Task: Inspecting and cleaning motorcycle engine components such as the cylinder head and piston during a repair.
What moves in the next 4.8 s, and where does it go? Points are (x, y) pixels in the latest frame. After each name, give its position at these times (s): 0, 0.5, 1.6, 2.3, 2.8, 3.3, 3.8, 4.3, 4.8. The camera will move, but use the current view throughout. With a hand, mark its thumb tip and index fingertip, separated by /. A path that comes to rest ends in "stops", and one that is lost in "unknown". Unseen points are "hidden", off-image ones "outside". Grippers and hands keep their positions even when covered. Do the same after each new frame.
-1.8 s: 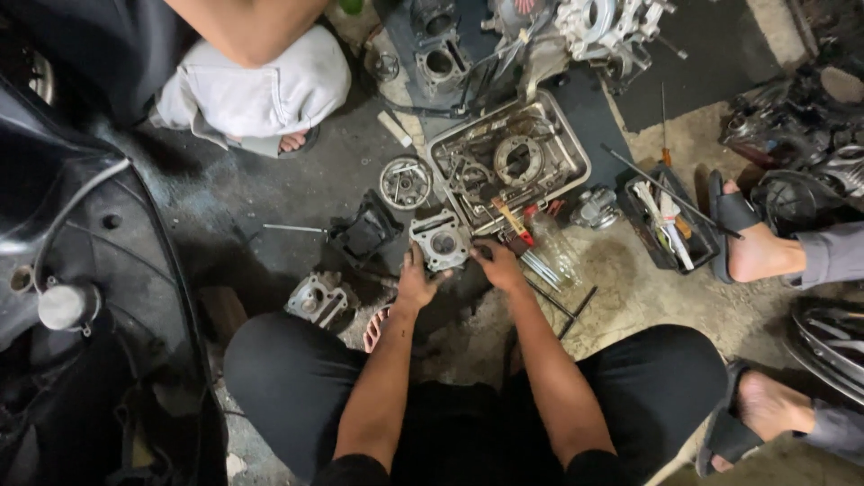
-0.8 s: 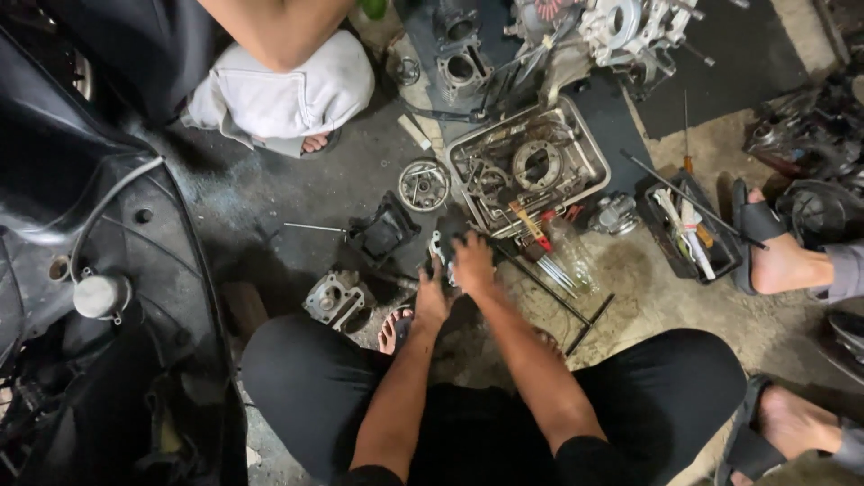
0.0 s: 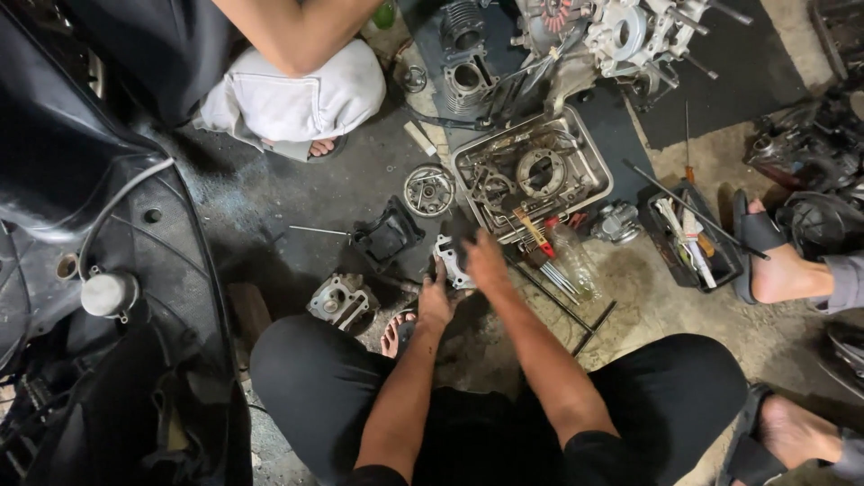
dark cleaning rag: (464, 240) (463, 242) (472, 256) (464, 275) (477, 249) (460, 277) (480, 249) (471, 249) (479, 248)
right hand: (469, 261)/(462, 242) (467, 253)/(458, 238) (481, 276)/(475, 262) (475, 287)/(469, 276) (476, 263)/(480, 245) (462, 289)/(467, 273) (489, 265)/(493, 251) (473, 267)/(476, 257) (486, 249)/(488, 241)

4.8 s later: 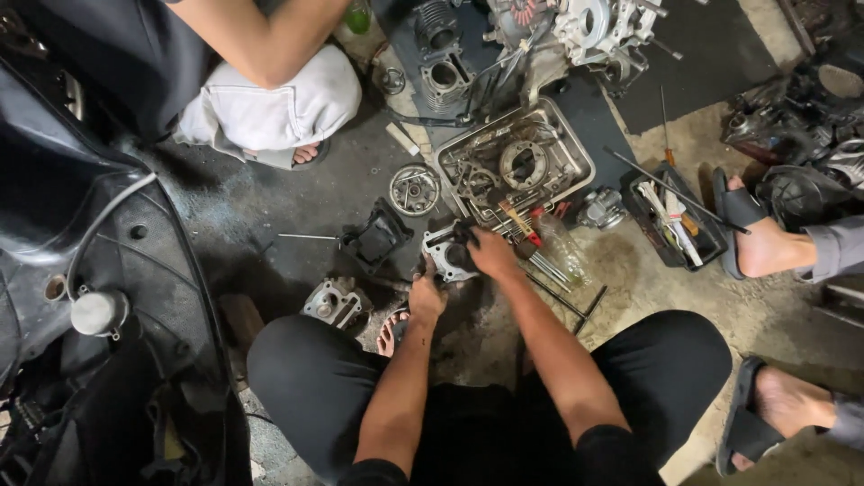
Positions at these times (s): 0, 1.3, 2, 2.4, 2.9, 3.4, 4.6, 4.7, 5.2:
left hand: (445, 294)/(429, 256) (444, 289)/(423, 255) (442, 293)/(428, 256) (442, 292)/(431, 268) (444, 288)/(426, 254) (446, 291)/(427, 254) (460, 284)/(428, 255) (448, 288)/(428, 253) (444, 291)/(428, 254)
right hand: (470, 245)/(472, 236) (468, 269)/(464, 259) (457, 265)/(455, 249) (450, 263)/(451, 253) (484, 265)/(475, 255) (463, 272)/(465, 261) (474, 242)/(483, 234) (460, 255)/(463, 248) (465, 263)/(461, 254)

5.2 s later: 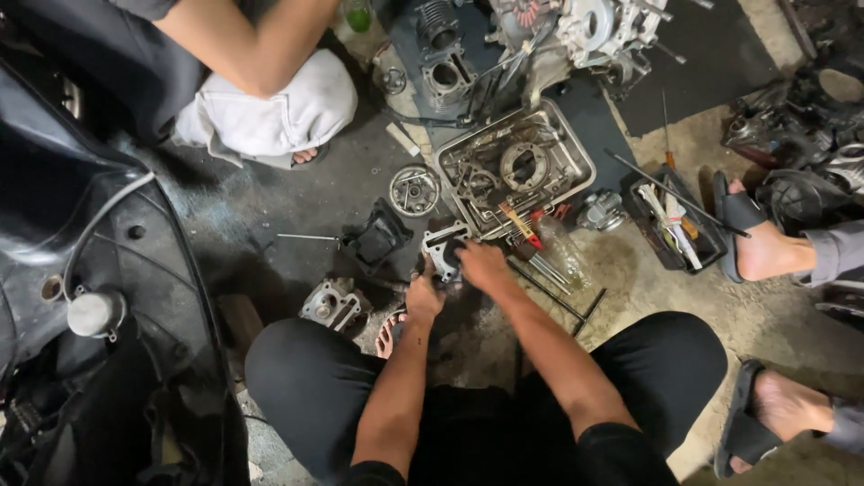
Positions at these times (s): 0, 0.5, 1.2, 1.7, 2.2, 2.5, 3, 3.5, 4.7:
dark cleaning rag: (455, 252) (460, 250) (465, 258) (470, 256) (476, 252) (457, 263) (454, 263) (464, 250) (423, 254)
right hand: (465, 265)/(461, 256) (464, 250)/(471, 241) (472, 275)/(477, 260) (474, 275)/(478, 259) (477, 271)/(476, 258) (461, 285)/(461, 271) (453, 278)/(460, 265) (472, 254)/(477, 242) (430, 258)/(429, 244)

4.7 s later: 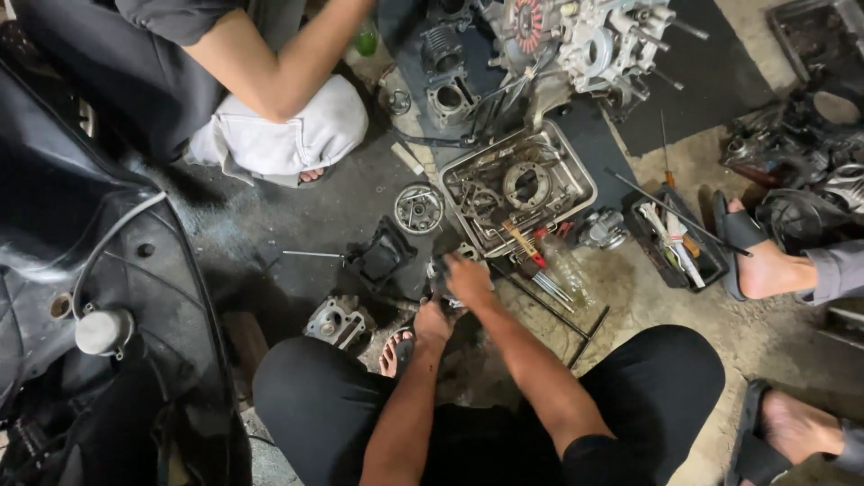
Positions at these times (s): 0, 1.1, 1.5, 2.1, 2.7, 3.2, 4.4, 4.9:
silver finned cylinder head: (458, 275) (469, 270) (461, 269) (456, 260) (457, 263) (459, 264) (492, 261) (483, 269)
dark cleaning rag: (440, 270) (440, 273) (469, 272) (501, 278) (492, 294) (486, 306) (524, 259) (523, 263)
left hand: (461, 316)/(441, 289) (460, 313)/(445, 301) (454, 311)/(437, 273) (467, 278)/(434, 264) (492, 266)/(435, 248) (494, 276)/(438, 249) (478, 260)/(447, 246) (458, 264)/(469, 262)
right hand: (447, 275)/(446, 260) (444, 272)/(441, 262) (476, 290)/(475, 281) (496, 273)/(507, 269) (490, 295)/(496, 278) (488, 307)/(487, 288) (534, 243)/(540, 240) (524, 258)/(524, 246)

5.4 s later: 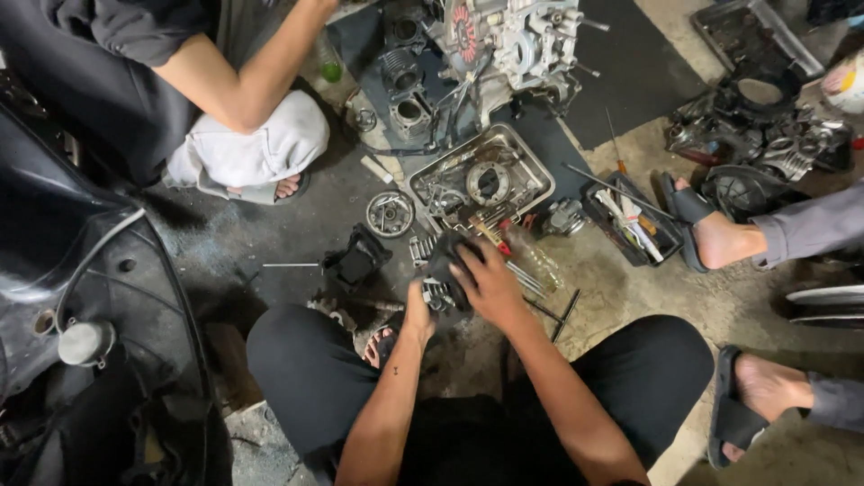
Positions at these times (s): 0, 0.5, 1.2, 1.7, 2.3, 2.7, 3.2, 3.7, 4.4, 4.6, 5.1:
silver finned cylinder head: (441, 270) (438, 263) (443, 260) (442, 258) (446, 260) (446, 272) (465, 281) (467, 279) (477, 269) (490, 251) (468, 264)
dark cleaning rag: (451, 261) (474, 266) (478, 254) (472, 257) (484, 261) (470, 265) (480, 249) (509, 243) (509, 241) (520, 235) (477, 251)
left hand: (423, 267)/(441, 272) (453, 268)/(398, 245) (454, 261)/(411, 234) (445, 258)/(416, 234) (466, 267)/(408, 233) (446, 264)/(424, 251) (449, 281)/(440, 257) (436, 279)/(451, 272) (415, 233)/(467, 251) (414, 243)/(446, 249) (439, 233)/(446, 245)
right hand: (453, 270)/(458, 248) (476, 246)/(489, 252) (476, 244)/(490, 243) (473, 250)/(486, 246) (485, 241)/(496, 256) (476, 264)/(485, 256) (475, 254)/(482, 239) (500, 227)/(503, 238) (487, 222)/(492, 234) (504, 210)/(508, 228) (470, 242)/(478, 244)

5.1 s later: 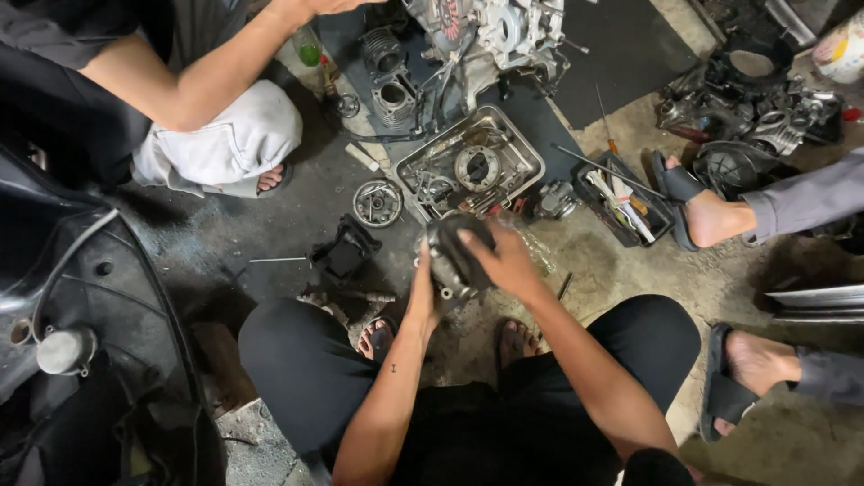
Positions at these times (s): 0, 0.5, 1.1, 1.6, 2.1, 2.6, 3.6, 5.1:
silver finned cylinder head: (456, 258) (448, 266) (444, 266) (440, 270) (442, 272) (448, 268) stops
dark cleaning rag: (466, 244) (455, 255) (459, 255) (456, 254) (462, 266) (451, 275) (409, 101) (356, 1)
left hand: (425, 226)/(434, 237) (412, 233)/(439, 239) (400, 236)/(436, 239) (401, 241)/(436, 244) (399, 241)/(438, 243) (400, 242)/(435, 247) (392, 243)/(432, 244) (389, 238)/(429, 240)
right hand: (457, 235)/(466, 237) (449, 250)/(465, 253) (453, 251)/(476, 247) (441, 276)/(464, 254) (453, 277)/(466, 265) (450, 289)/(470, 262) (425, 69)/(438, 72) (463, 201)/(472, 186)

